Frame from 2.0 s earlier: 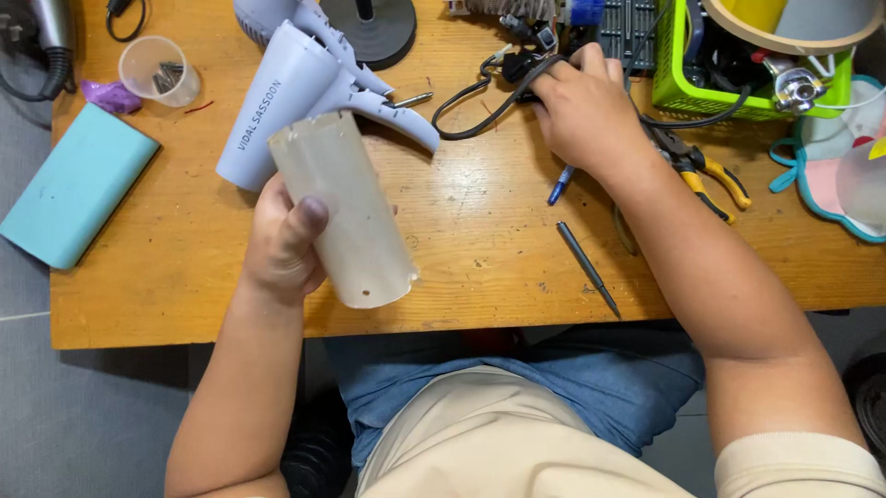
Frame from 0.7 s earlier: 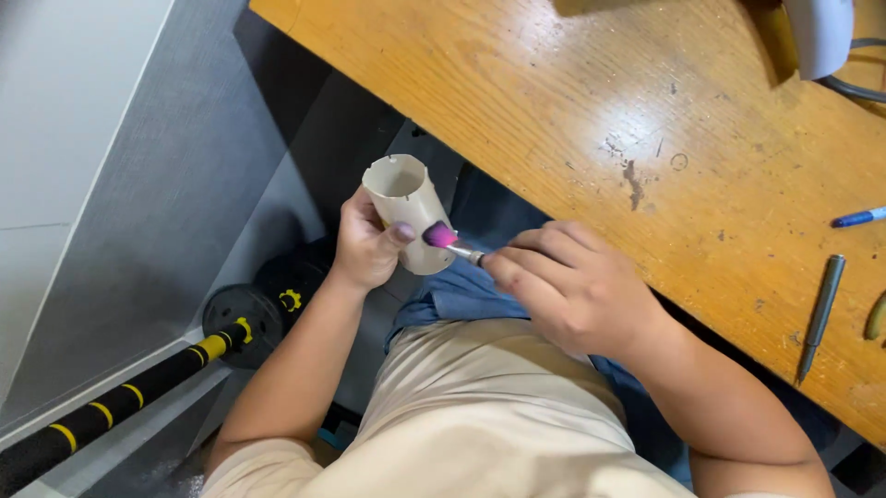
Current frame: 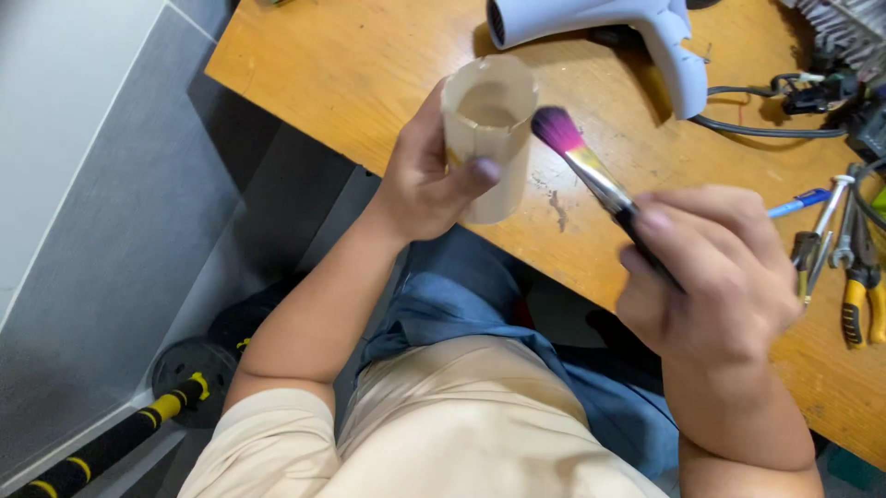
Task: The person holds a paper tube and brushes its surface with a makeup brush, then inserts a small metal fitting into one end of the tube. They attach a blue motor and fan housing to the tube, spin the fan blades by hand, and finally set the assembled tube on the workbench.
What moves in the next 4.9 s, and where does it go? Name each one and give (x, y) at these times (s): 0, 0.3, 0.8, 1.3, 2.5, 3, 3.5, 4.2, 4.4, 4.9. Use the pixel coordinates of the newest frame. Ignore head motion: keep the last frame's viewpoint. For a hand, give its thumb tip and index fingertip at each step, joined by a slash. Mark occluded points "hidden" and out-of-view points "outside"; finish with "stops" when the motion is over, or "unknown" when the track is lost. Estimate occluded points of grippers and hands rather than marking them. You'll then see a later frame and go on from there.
cream paper tube: (489, 138) (650, 91) (658, 73) (648, 35) (645, 40) (613, 32) (651, 64) (648, 63) (648, 67) (655, 60)
pink-bristled makeup brush: (604, 191) (709, 170) (769, 144) (675, 152) (658, 173) (711, 147) (741, 118) (711, 130) (817, 79) (697, 125)
left hand: (491, 166)/(500, 92) (677, 84)/(678, 61) (679, 68)/(693, 44) (663, 24)/(667, 5) outside/(668, 7) outside (655, 17)/(674, 8) (664, 17)/(674, 30) (664, 29)/(684, 19) (653, 28)/(684, 21)
right hand: (635, 249)/(645, 215) (726, 219)/(734, 194) (789, 201)/(790, 168) (687, 186)/(672, 162) (664, 186)/(665, 166) (717, 172)/(723, 149) (755, 167)/(752, 134) (723, 161)/(715, 134) (828, 136)/(826, 94) (701, 166)/(701, 131)

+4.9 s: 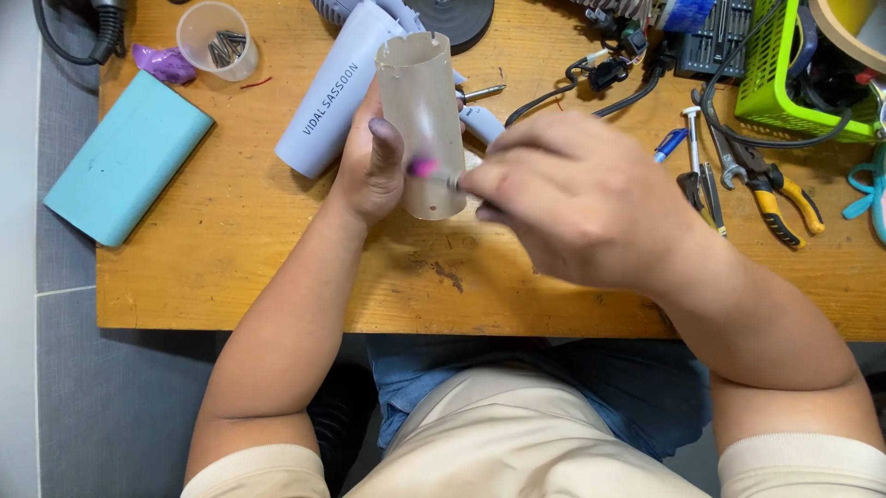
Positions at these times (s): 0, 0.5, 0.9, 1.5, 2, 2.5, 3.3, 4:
pink-bristled makeup brush: (454, 181) (472, 152) (479, 185) (473, 189) (473, 180) (477, 227) (492, 200) (530, 104)
left hand: (373, 132)/(443, 70) (397, 132)/(444, 95) (440, 129)/(430, 60) (416, 117)/(411, 43) (435, 116)/(411, 69) (425, 103)/(399, 60) (429, 111)/(387, 64) (409, 106)/(415, 63)
right hand: (473, 214)/(467, 178) (498, 173)/(487, 163) (501, 207)/(491, 187) (494, 214)/(491, 190) (481, 213)/(481, 187) (481, 239)/(475, 224) (509, 223)/(502, 198) (550, 122)/(551, 96)

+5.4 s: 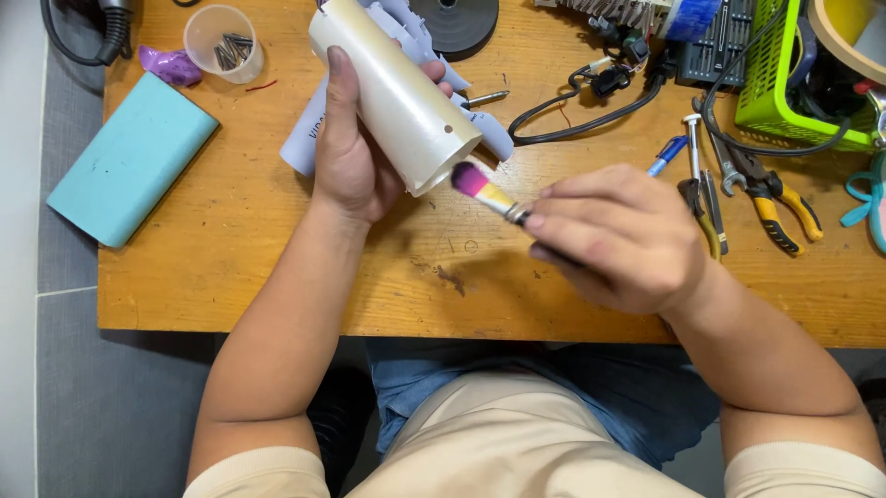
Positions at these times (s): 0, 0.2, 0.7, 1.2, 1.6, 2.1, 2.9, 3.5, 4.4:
cream paper tube: (395, 94) (402, 95) (385, 95) (371, 95) (365, 92) (359, 97) (366, 86) stops
pink-bristled makeup brush: (512, 212) (467, 172) (462, 208) (473, 174) (452, 194) (444, 185) (446, 162) (454, 161) (452, 176)
left hand: (330, 57)/(419, 60) (341, 61)/(412, 53) (329, 66)/(379, 37) (312, 68)/(371, 36) (301, 67)/(357, 35) (305, 71)/(360, 50) (350, 71)/(394, 51) (345, 69)/(387, 38) (332, 80)/(376, 33)
right hand: (536, 247)/(530, 226) (487, 206)/(470, 186) (475, 229)/(469, 207) (473, 193)/(472, 162) (457, 219)/(452, 188) (455, 208)/(451, 192) (473, 185)/(453, 168) (470, 190)/(462, 174) (468, 199)/(461, 182)

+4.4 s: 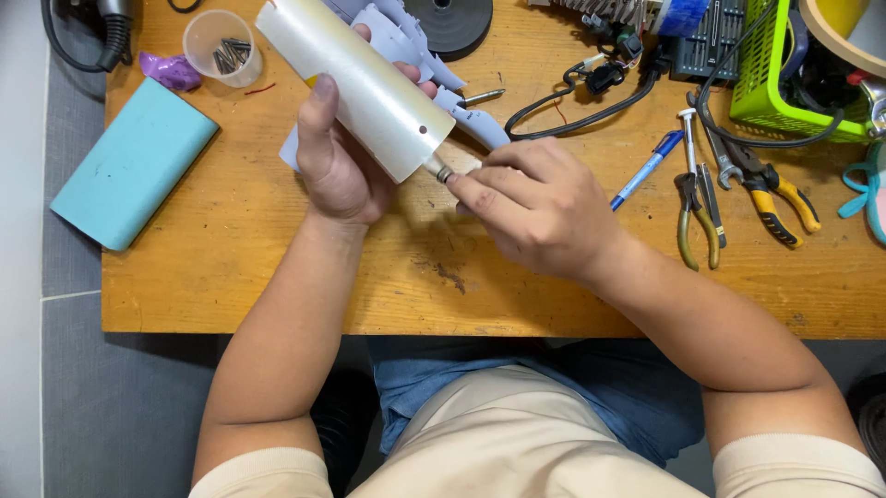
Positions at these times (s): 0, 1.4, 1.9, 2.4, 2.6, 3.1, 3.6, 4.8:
cream paper tube: (357, 86) (358, 91) (356, 92) (357, 94) (356, 92) (364, 100) (386, 108) (470, 194)
pink-bristled makeup brush: (444, 174) (441, 186) (451, 175) (444, 170) (455, 163) (463, 154) (482, 165) hidden
left hand: (321, 82)/(366, 34) (325, 73)/(368, 53) (325, 69)/(368, 53) (316, 76)/(373, 53) (318, 80)/(368, 53) (337, 89)/(374, 56) (367, 96)/(396, 64) (476, 217)/(477, 150)
right hand: (460, 197)/(453, 180) (458, 212)/(451, 195) (459, 208)/(458, 179) (454, 189)/(449, 168) (457, 181)/(454, 149) (479, 164)/(467, 154) (489, 169)/(481, 161) (552, 215)/(535, 217)

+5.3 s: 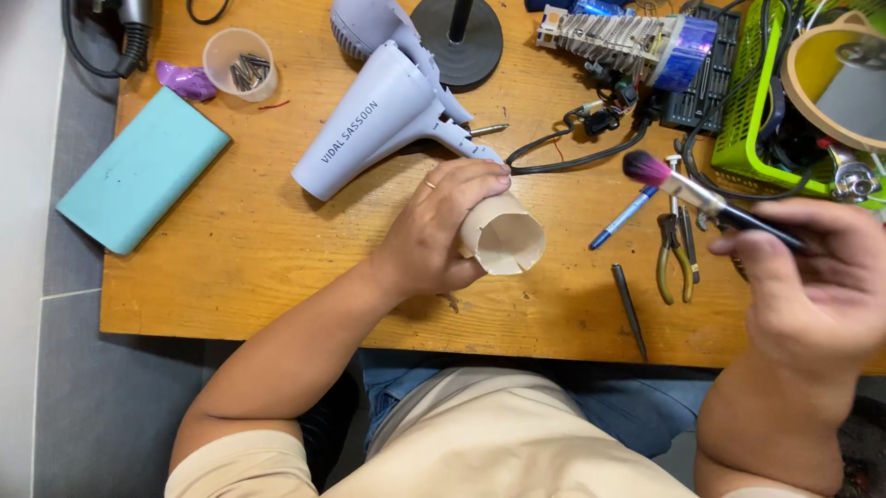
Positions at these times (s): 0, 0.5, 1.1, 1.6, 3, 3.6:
cream paper tube: (501, 235) (504, 208) (503, 210) (504, 214) (422, 200) (368, 170)
pink-bristled makeup brush: (712, 205) (526, 207) (550, 194) (558, 211) (682, 264) (651, 225)
left hand: (493, 239)/(504, 186) (492, 227)/(501, 165) (500, 235)/(499, 167) (498, 242)/(502, 174) (455, 234)/(422, 169) (416, 206)/(373, 139)
right hand: (745, 222)/(771, 212) (537, 226)/(534, 210) (578, 209)/(567, 200) (578, 226)/(583, 221) (728, 269)/(730, 264) (679, 236)/(685, 224)

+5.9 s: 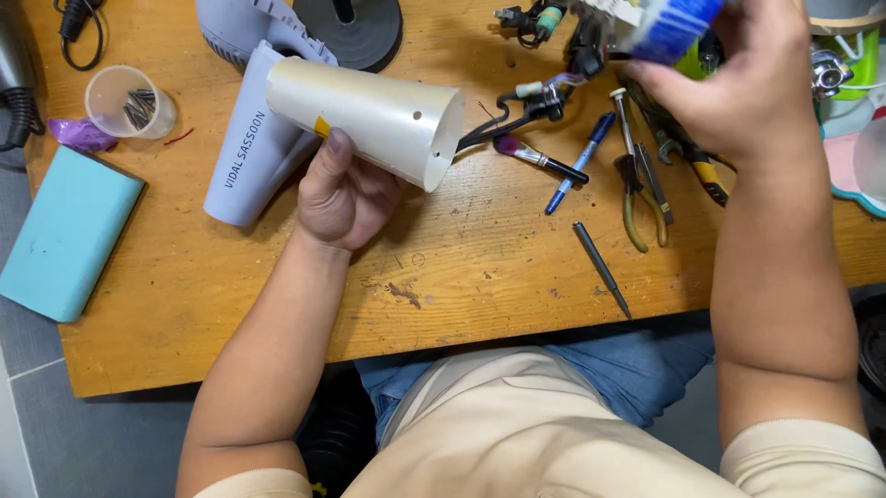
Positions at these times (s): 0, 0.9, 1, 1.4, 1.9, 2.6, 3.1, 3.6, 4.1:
cream paper tube: (367, 120) (351, 119) (352, 121) (367, 132) (372, 146) (388, 154) (394, 154) (402, 156) (441, 164)
blue motor and fan housing with heating coil: hidden (560, 158) (554, 156) (531, 165) (521, 173) (520, 168) (523, 167) (527, 169) (562, 154)
left hand: (338, 135)/(365, 89) (323, 136)/(353, 91) (326, 138)/(356, 93) (352, 156)/(366, 103) (364, 183)/(378, 107) (380, 193)/(392, 112) (391, 193)/(398, 116) (403, 192)/(405, 118) (459, 203)/(418, 126)

